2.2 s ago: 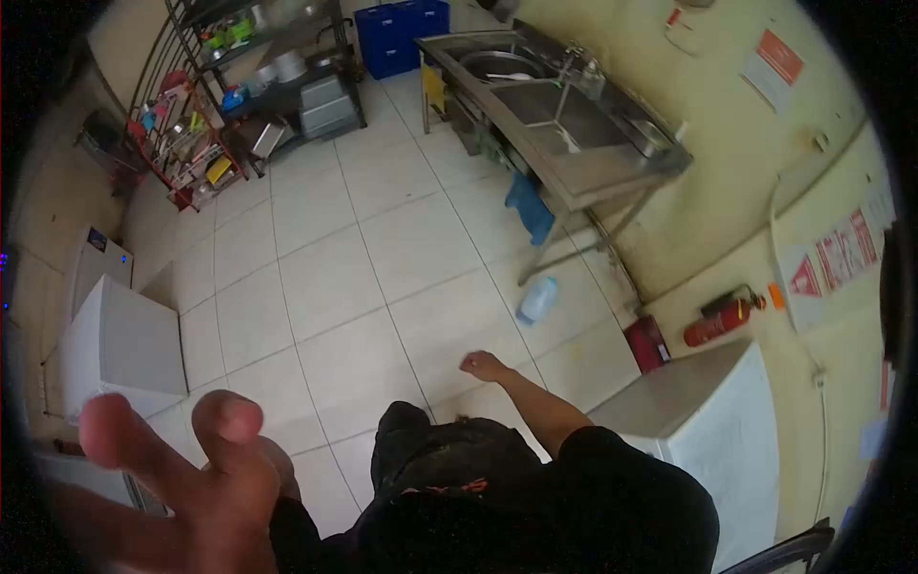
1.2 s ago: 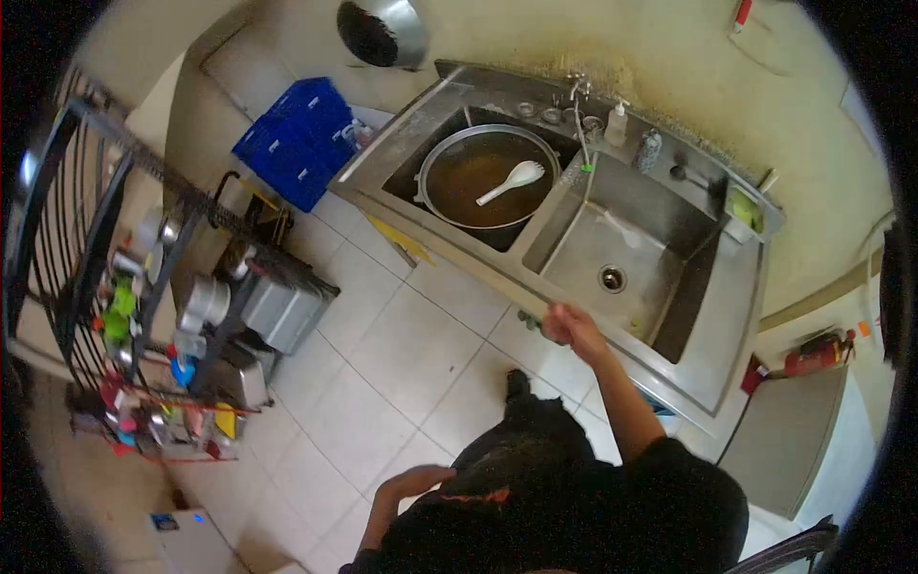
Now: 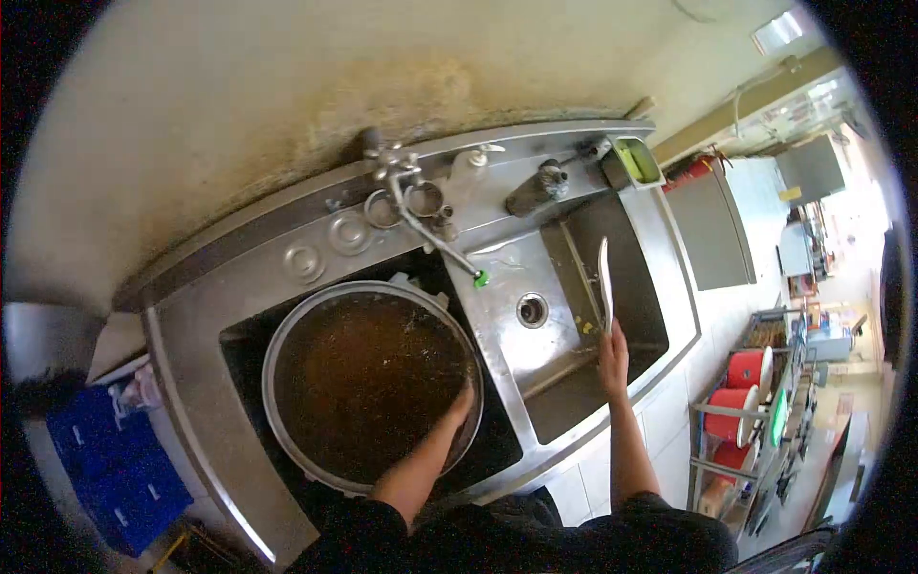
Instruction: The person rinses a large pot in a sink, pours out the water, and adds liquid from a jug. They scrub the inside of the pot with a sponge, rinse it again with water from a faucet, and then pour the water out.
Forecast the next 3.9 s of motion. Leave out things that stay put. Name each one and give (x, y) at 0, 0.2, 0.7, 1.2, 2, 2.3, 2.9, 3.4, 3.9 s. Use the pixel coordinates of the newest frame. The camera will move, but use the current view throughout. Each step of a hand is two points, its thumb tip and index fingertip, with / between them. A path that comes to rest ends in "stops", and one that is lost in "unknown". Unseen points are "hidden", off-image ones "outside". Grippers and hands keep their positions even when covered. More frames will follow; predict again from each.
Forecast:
white plastic rice paddle: (605, 280) (605, 211) (578, 170) stops
left hand: (468, 370)/(453, 363) (441, 317)/(423, 314) (358, 254)/(348, 252) (448, 379)/(440, 370) (309, 399)/(309, 397) (292, 393)/(292, 382) (344, 484)/(332, 482) (328, 470)/(337, 471) (325, 484)/(329, 492)
right hand: (604, 333)/(610, 316) (597, 259)/(611, 241) (570, 211)/(576, 194) (477, 374)/(468, 364) (356, 473)/(347, 467) (305, 393)/(301, 382) (308, 306)/(303, 308) (429, 413)/(429, 401) (462, 425)/(480, 411)

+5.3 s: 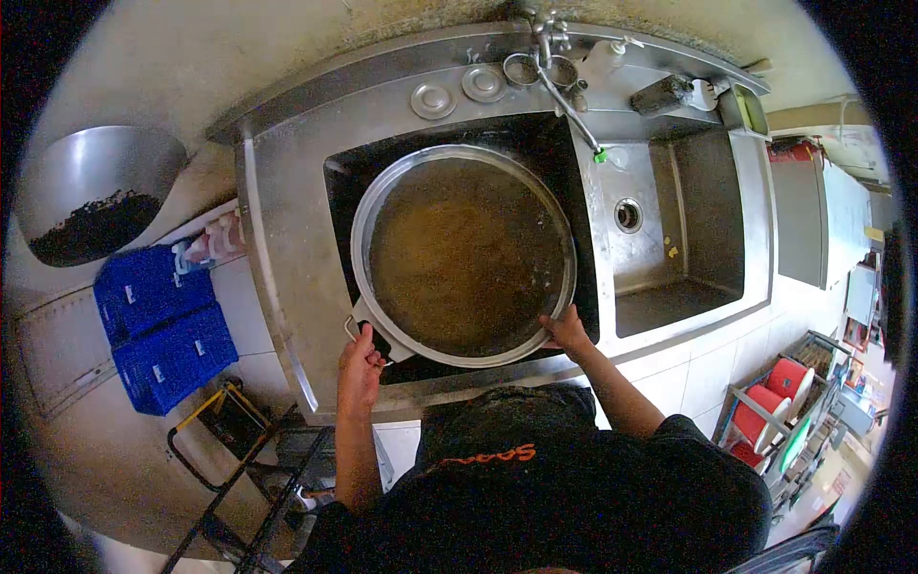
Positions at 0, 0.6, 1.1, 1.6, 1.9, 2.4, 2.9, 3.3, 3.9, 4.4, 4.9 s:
left hand: (364, 327)/(366, 341) (368, 328)/(367, 340) (374, 330)/(372, 340) (371, 324)/(366, 332) (377, 328)/(369, 334) (375, 332)/(371, 339) (380, 332)/(373, 340) (383, 337)/(376, 343) (378, 332)/(375, 339) (387, 335)/(379, 340) (389, 334)/(382, 339)
right hand: (541, 318)/(553, 307) (539, 322)/(550, 284) (418, 330)/(403, 309) (415, 306)/(403, 285) (420, 274)/(413, 253) (465, 265)/(459, 246) (455, 294)/(444, 279) (487, 244)/(480, 230) (501, 317)/(487, 306) (476, 313)/(461, 304) (477, 329)/(465, 322)

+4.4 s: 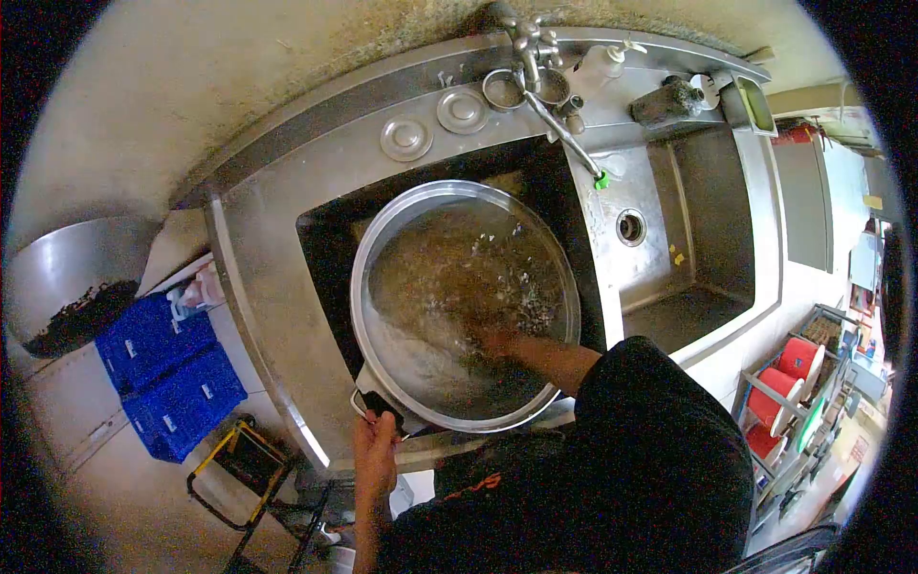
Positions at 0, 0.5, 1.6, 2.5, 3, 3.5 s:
large metal pot: (465, 306) (474, 309) (456, 303) (447, 372) (398, 513) outside
left hand: (386, 415)/(380, 419) (389, 416)/(382, 420) (384, 400)/(392, 405) (692, 563)/(682, 559) unknown
right hand: (479, 352)/(463, 343) (481, 372)/(469, 365) (529, 314)/(547, 287) (486, 390)/(485, 366) (418, 462)/(399, 437) (611, 378)/(547, 383)

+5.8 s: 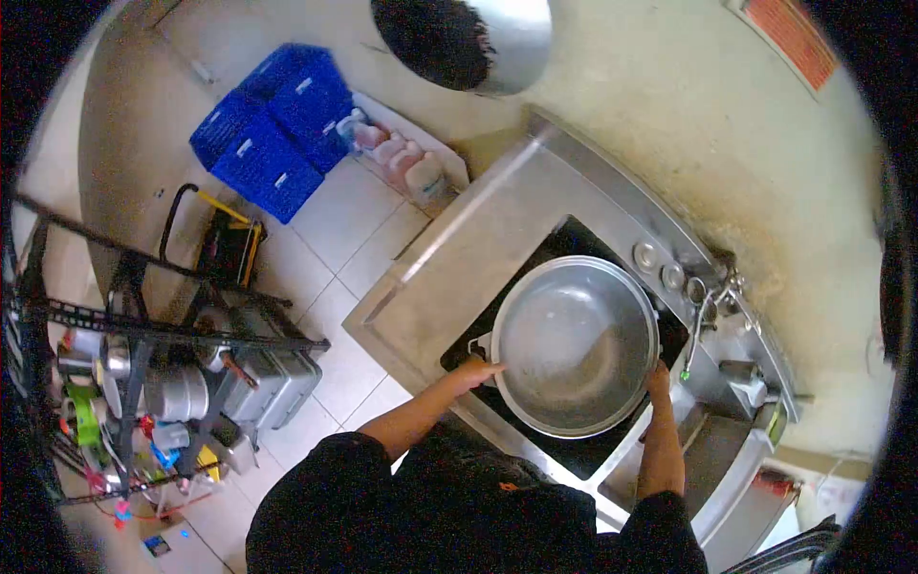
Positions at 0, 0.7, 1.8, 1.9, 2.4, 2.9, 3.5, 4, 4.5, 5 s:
plastic jug of blue liquid: hidden hidden (631, 505) (631, 505) (631, 505) (631, 505) (620, 516) outside outside (659, 484)
left hand: (506, 365)/(492, 364) (375, 472)/(379, 467) (335, 564)/(335, 563) (327, 552)/(328, 550) outside (658, 569)/(686, 550) (660, 567)/(685, 546) outside/(677, 566) (464, 539)/(463, 530) (385, 519)/(387, 519)
right hand: (657, 364)/(653, 359) (567, 470)/(572, 458) outside outside outside (619, 543)/(627, 540) (622, 529)/(626, 525) outside outside (673, 518)/(673, 500)

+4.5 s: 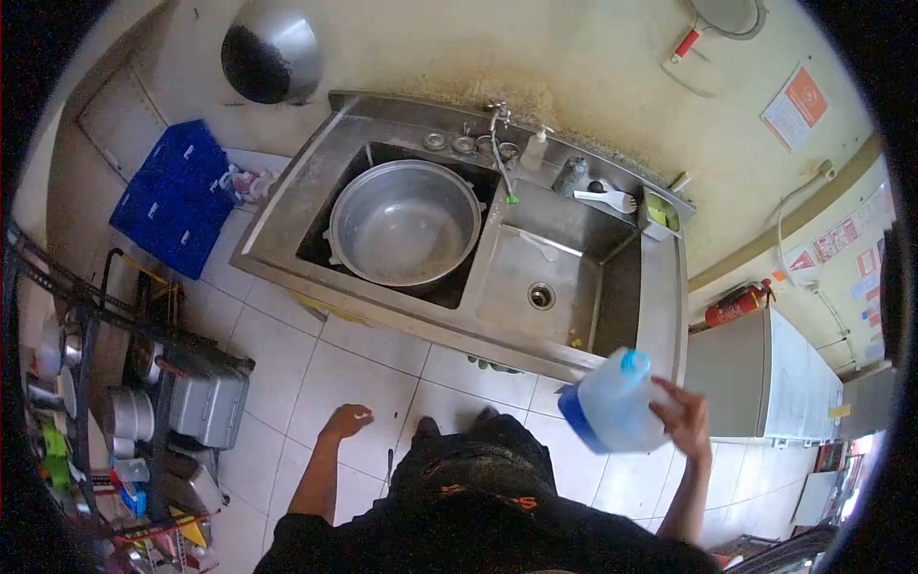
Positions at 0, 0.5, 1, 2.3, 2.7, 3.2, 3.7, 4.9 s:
plastic jug of blue liquid: (617, 406) (517, 262) (484, 254) (486, 247) (523, 259) (564, 298) stops
yellow-green sponge: (660, 214) (660, 214) (660, 214) (660, 214) (660, 214) (660, 214) (650, 220) (447, 225)
left hand: (371, 419)/(370, 415) (310, 451)/(314, 454) (280, 387)/(280, 386) (247, 230)/(238, 226) (307, 241)/(289, 233) (363, 244)/(342, 232) (363, 240)/(340, 231) (335, 222)/(332, 224)
right hand: (653, 409)/(657, 383) (508, 236)/(496, 224) (441, 213)/(442, 218) (434, 202)/(437, 204) (515, 231)/(504, 219) (597, 273)/(595, 266) (648, 226)/(652, 220) (441, 223)/(451, 215)

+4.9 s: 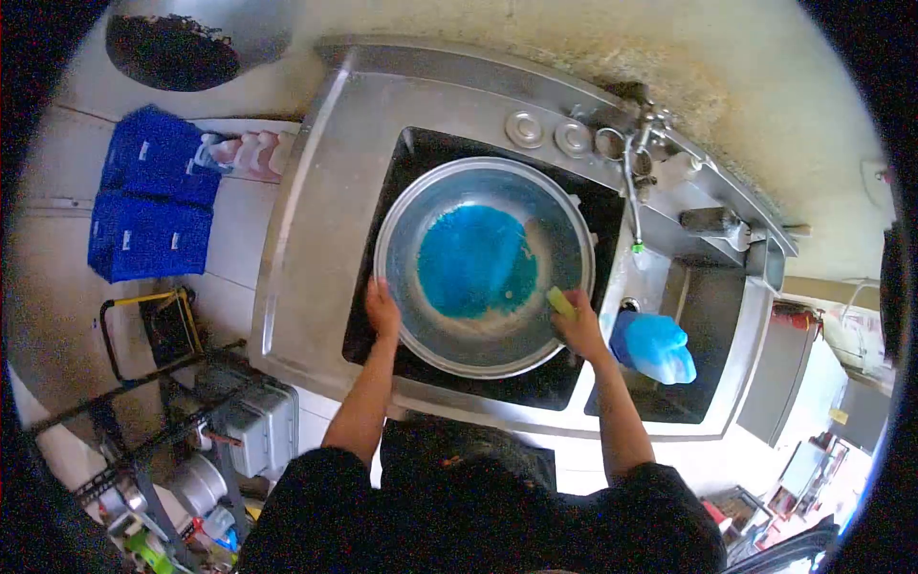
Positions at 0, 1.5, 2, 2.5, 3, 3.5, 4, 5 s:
yellow-green sponge: (561, 303) (475, 213) hidden hidden hidden hidden (400, 292) (423, 322)
left hand: (382, 278)/(374, 273) (383, 283)/(373, 282) (383, 286)/(376, 283) (380, 288)/(377, 282) (376, 282)/(380, 276) (371, 283)/(383, 275) (363, 283)/(383, 273) (382, 272)/(384, 275)
right hand: (557, 311)/(569, 291) (469, 231)/(471, 225) (435, 257)/(434, 256) (443, 218)/(441, 213) (404, 256)/(415, 246) (406, 288)/(409, 284) (401, 312)/(400, 302) (429, 336)/(427, 318)

